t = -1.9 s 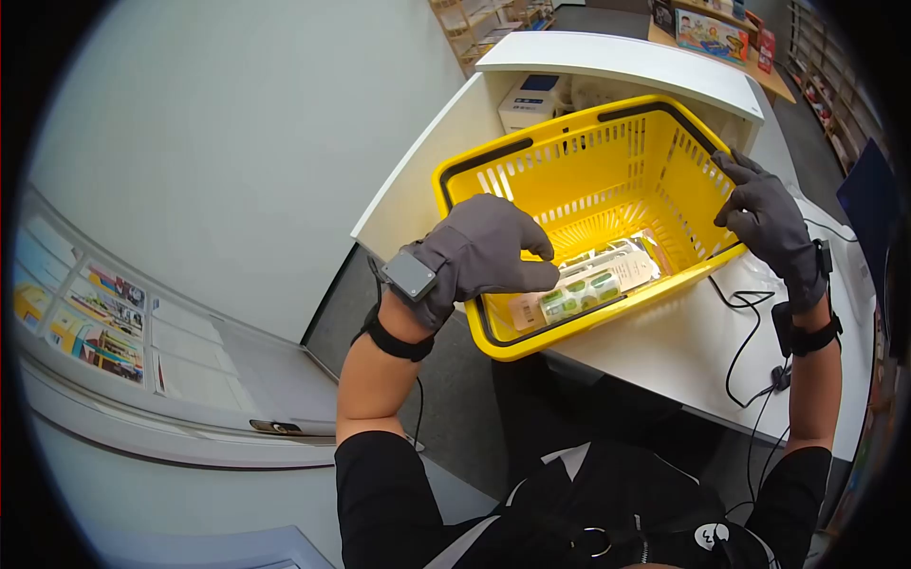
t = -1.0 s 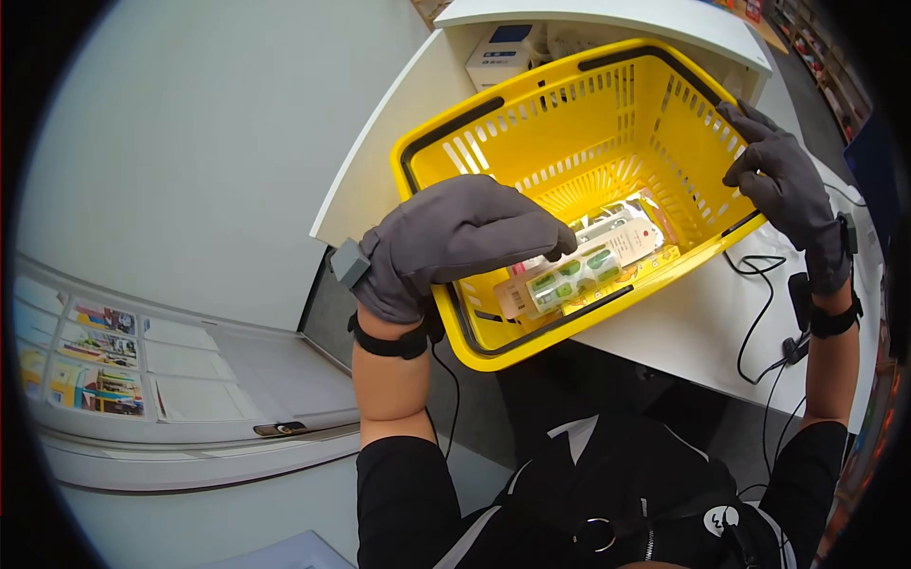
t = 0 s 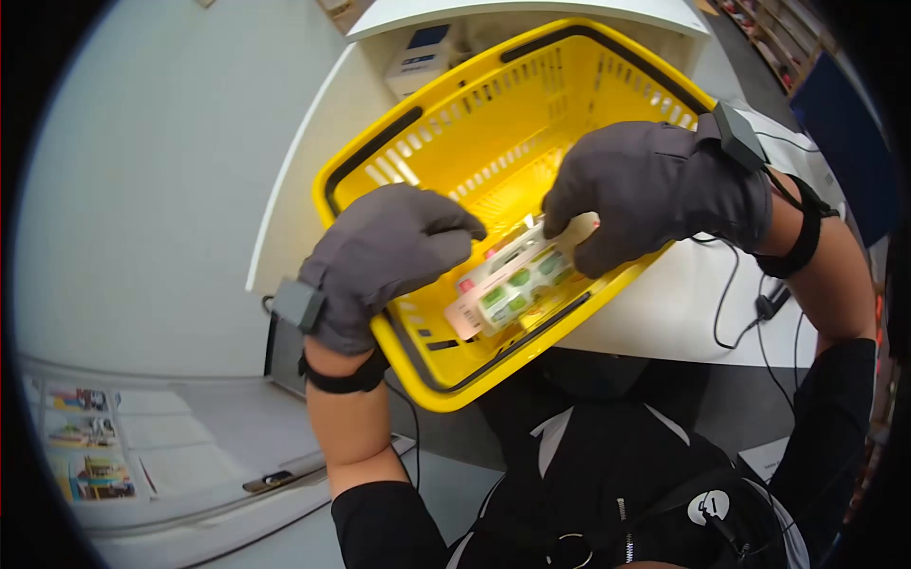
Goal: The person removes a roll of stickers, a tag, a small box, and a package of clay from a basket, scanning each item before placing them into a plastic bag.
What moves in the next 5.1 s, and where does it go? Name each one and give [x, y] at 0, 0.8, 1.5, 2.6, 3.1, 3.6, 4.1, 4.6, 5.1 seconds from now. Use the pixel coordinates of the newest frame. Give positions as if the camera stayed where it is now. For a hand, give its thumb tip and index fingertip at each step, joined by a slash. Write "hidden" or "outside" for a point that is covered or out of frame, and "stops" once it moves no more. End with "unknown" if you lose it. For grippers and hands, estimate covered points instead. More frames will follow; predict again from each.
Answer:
yellow shopping basket: [512, 206] [511, 202] [497, 191] [517, 174] stops
green and white sticker roll: [524, 286] [525, 287] [526, 261] [751, 326] [745, 295] [786, 284] [763, 237] [753, 206] [744, 191]
clear plastic bag with smiley face: [717, 181] [717, 181] [717, 181] [717, 181] [717, 181] [717, 181] [717, 181] [717, 181] [713, 148]
left hand: [468, 242]/[470, 234] [466, 247]/[464, 234] [460, 250]/[463, 242] [751, 348]/[756, 280] [756, 295]/[730, 281] [797, 272]/[790, 250] [761, 219]/[751, 220] [745, 187]/[735, 192] [734, 178]/[723, 175]
right hand: [598, 261]/[569, 224] [577, 247]/[555, 227] [589, 233]/[579, 204] [776, 321]/[769, 298] [762, 321]/[759, 284] [780, 324]/[773, 310] [782, 304]/[793, 309] [767, 254]/[777, 216] [724, 198]/[727, 194]

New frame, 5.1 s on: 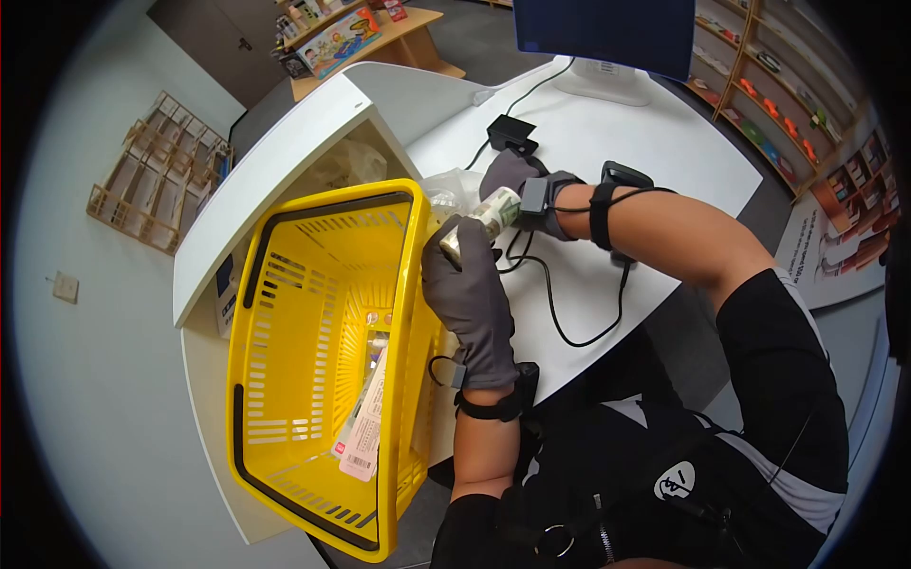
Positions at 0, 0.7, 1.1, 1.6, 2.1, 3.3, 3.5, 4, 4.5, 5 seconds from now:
green and white sticker roll: [481, 223] [473, 224] [462, 218] [513, 231] [543, 237] [537, 207] [549, 208] [548, 218] [562, 202] [552, 196]
clear plastic bag with smiley face: [453, 192] [448, 155] [526, 135] [538, 164] [545, 132] stops
black barcode scanner: [623, 206] [623, 206] [623, 206] [623, 206] [635, 209] [635, 150] [624, 155] [626, 164] [639, 133] [635, 138]
left hand: [463, 224]/[461, 223] [456, 222]/[454, 219] [443, 224]/[438, 217] [475, 220]/[489, 224] [529, 214]/[527, 232] [548, 209]/[517, 200] [562, 211]/[531, 198] [539, 209]/[531, 213] [528, 182]/[530, 175] [555, 220]/[536, 184]
right hand: [506, 210]/[507, 204] [513, 84]/[506, 80] [563, 26]/[568, 24] [600, 124]/[600, 104] [624, 221]/[663, 219] [654, 165]/[645, 137] [644, 168]/[634, 143] [644, 202]/[639, 169] [654, 173]/[650, 145] [654, 181]/[646, 151]

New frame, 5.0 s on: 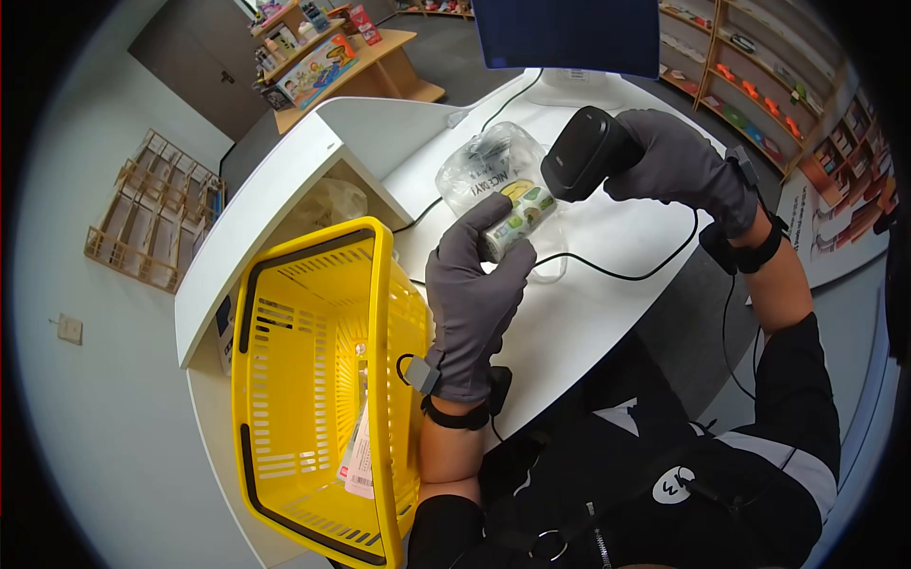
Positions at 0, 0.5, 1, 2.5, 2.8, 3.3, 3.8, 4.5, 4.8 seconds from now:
green and white sticker roll: [518, 220] [521, 229] [512, 227] [515, 228] [517, 221] [525, 245] [514, 236] [509, 237] [504, 237]
black barcode scanner: [592, 154] [592, 157] [588, 147] [565, 174] [561, 163] [550, 190] [584, 177] [586, 179] [589, 167]
left hand: [522, 244]/[502, 209] [499, 261]/[519, 239] [506, 261]/[486, 213] [516, 213]/[491, 195] [535, 232]/[481, 178] [530, 240]/[507, 207] [520, 250]/[509, 211] [511, 248]/[502, 216] [512, 250]/[496, 220]
right hand: [621, 191]/[612, 161] [622, 192]/[616, 165] [608, 197]/[595, 170] [572, 239]/[555, 201] [558, 228]/[553, 210] [565, 243]/[562, 222] [608, 207]/[606, 183] [602, 199]/[609, 178] [615, 195]/[609, 166]

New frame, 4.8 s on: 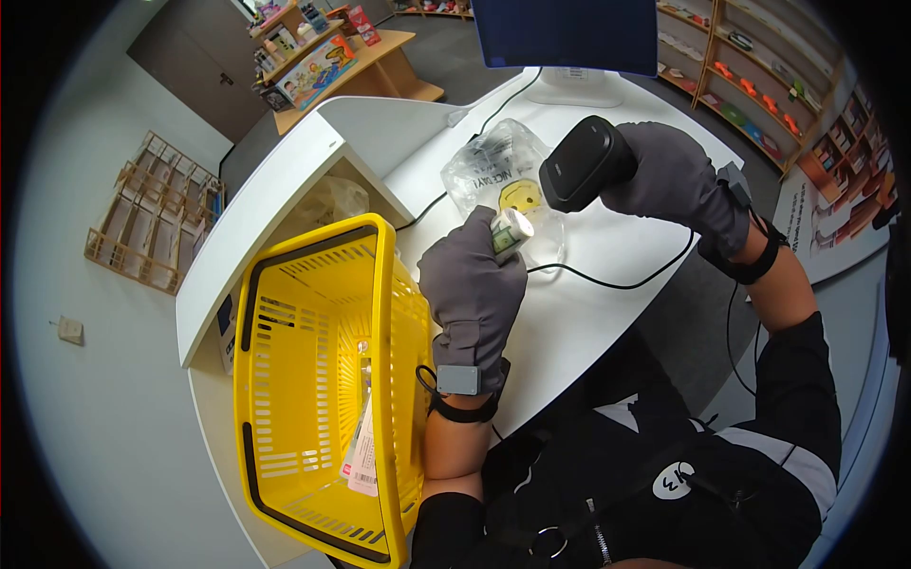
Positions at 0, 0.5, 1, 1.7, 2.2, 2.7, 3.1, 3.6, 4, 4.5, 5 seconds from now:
green and white sticker roll: [505, 233] [502, 233] [502, 233] [516, 236] [531, 246] [541, 255] [639, 150] [644, 162] stops
black barcode scanner: [588, 164] [588, 163] [561, 217] [560, 214] [574, 215] stops
left hand: [513, 246]/[497, 216] [504, 247]/[491, 216] [506, 246]/[494, 212] [520, 249]/[509, 222] [526, 261]/[521, 230] [549, 273]/[535, 230] [551, 258]/[519, 224] [551, 262]/[518, 244] [551, 273]/[518, 245] [604, 283]/[569, 247] [516, 445]/[466, 408]
right hand: [613, 191]/[608, 162] [611, 191]/[607, 167] [587, 242]/[591, 232] [585, 242]/[593, 223] [560, 202]/[583, 188] [566, 283]/[557, 256] [644, 167]/[660, 157] [655, 181]/[669, 172] [657, 189]/[655, 156] [639, 213]/[622, 192] [641, 207]/[616, 191]

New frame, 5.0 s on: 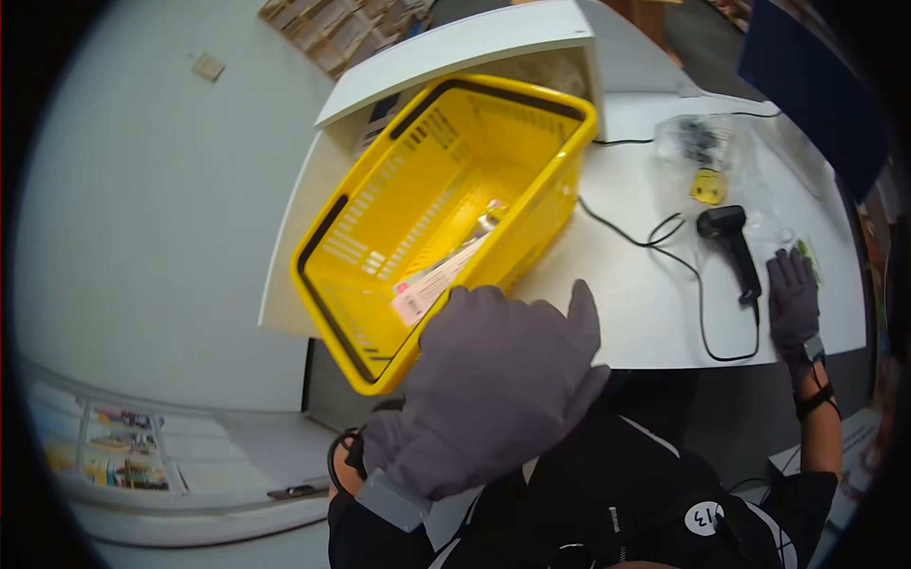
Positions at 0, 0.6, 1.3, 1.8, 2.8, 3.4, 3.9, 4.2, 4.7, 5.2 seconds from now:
long pale pink tag: [438, 280] [438, 280] [474, 236] [453, 265] hidden [450, 270] [481, 231] [501, 153] [850, 356] [747, 316]
left hand: [580, 370]/[570, 304] [441, 295]/[428, 276] [450, 251]/[450, 243] [472, 242]/[464, 233] [503, 219]/[501, 209] [520, 217]/[511, 205] [507, 211]/[496, 198] [472, 179]/[451, 172] [601, 322]/[557, 323] [688, 323]/[672, 318]
right hand: [781, 292]/[775, 260] [784, 292]/[774, 259] [780, 291]/[773, 261] [779, 292]/[773, 263] [776, 294]/[776, 268] [775, 296]/[776, 270] [778, 297]/[778, 271] [777, 296]/[777, 269] [775, 294]/[781, 250] [743, 313]/[727, 288]

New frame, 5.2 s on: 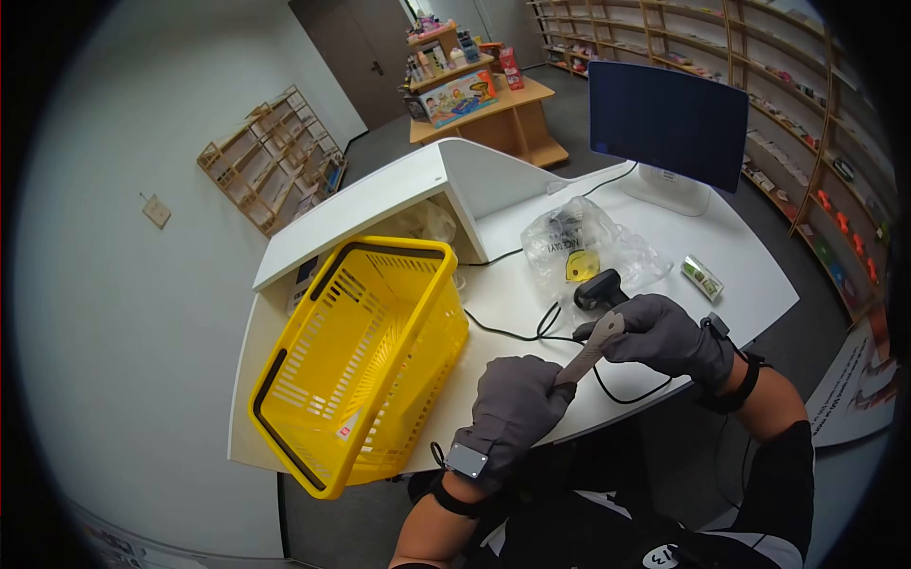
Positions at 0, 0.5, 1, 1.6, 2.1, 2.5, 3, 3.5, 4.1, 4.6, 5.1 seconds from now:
black barcode scanner: [602, 293] [602, 293] [602, 293] [608, 293] [605, 307] [603, 312] [602, 307] [603, 298] [606, 308] [600, 310] [606, 303]
long pale pink tag: [584, 358] [575, 362] [534, 353] [522, 348] [518, 340] [509, 327] [499, 324] [502, 324] [508, 333] [514, 340] [524, 334]
left hand: [569, 384]/[556, 386] [589, 372]/[572, 384] [553, 341]/[544, 360] [531, 330]/[529, 352] [531, 326]/[526, 342] [526, 318]/[525, 334] [520, 317]/[516, 323] [522, 319]/[516, 328] [525, 326]/[518, 337] [530, 331]/[525, 332] [542, 326]/[536, 328]
right hand: [612, 356]/[591, 344] [586, 318]/[578, 316] [629, 303]/[648, 283] [617, 315]/[628, 301] [620, 318]/[623, 298] [618, 332]/[624, 312] [620, 324]/[621, 304] [621, 318]/[617, 295] [622, 333]/[636, 321] [615, 331]/[632, 323] [615, 335]/[624, 325]

